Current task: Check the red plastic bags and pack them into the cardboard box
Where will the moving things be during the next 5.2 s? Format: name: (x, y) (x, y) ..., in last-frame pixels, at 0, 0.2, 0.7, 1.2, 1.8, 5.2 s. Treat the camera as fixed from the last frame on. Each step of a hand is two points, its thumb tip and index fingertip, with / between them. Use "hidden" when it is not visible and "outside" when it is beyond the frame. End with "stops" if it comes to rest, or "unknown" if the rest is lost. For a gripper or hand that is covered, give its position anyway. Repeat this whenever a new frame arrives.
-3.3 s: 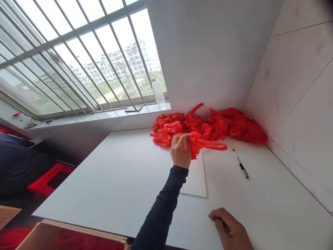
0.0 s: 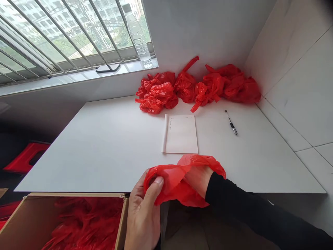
red plastic bag: (182, 182) (179, 183) (181, 177) (185, 178) (187, 180) (178, 247)
left hand: (159, 179)/(157, 172) (145, 183)/(145, 175) (169, 173)/(157, 156) (173, 176)/(161, 158) (174, 177)/(165, 161) outside
right hand: (189, 177)/(187, 179) (187, 172)/(187, 176) (179, 185)/(177, 184) (193, 178)/(184, 169) (199, 183)/(191, 181) unknown

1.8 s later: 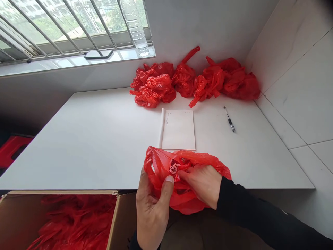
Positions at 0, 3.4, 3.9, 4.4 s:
red plastic bag: (183, 178) outside outside (186, 184)
left hand: (170, 175)/(161, 159) outside outside (176, 172)/(186, 155)

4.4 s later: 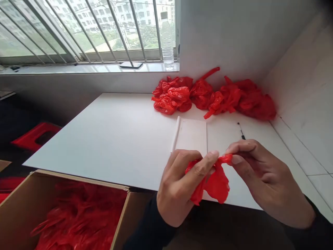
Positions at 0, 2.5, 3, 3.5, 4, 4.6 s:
red plastic bag: (212, 181) (120, 221) hidden hidden hidden hidden
red plastic bag: (165, 105) (165, 105) (165, 105) (165, 105) (162, 101) (200, 173)
left hand: (202, 170)/(216, 153) (139, 202)/(137, 197) unknown

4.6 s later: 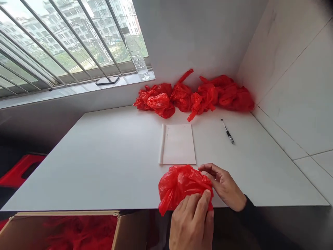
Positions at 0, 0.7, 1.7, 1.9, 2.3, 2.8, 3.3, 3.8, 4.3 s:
red plastic bag: (185, 186) (190, 191) (192, 186) (192, 188) (195, 184) (191, 189) (197, 205) (199, 198) (201, 190)
left hand: (202, 207)/(208, 193) (168, 183)/(174, 181) (176, 179)/(173, 168) (175, 179)/(175, 174) (174, 184)/(169, 174) (174, 205)/(165, 215) (178, 209)/(173, 218) (178, 207)/(171, 182) (185, 205)/(181, 182)
right hand: (203, 169)/(197, 169) (215, 183)/(210, 183) (214, 175)/(212, 161) (211, 174)/(208, 170) (220, 174)/(220, 169) (208, 220)/(193, 216) (216, 208)/(195, 198) (211, 199)/(197, 183) (210, 170)/(207, 176)

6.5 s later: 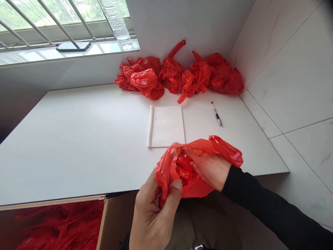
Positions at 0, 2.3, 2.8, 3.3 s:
red plastic bag: (191, 169) (155, 224) (167, 216) (187, 195)
left hand: (178, 179)/(174, 153) outside/(186, 240) (183, 175)/(185, 186) (176, 178)/(190, 168)

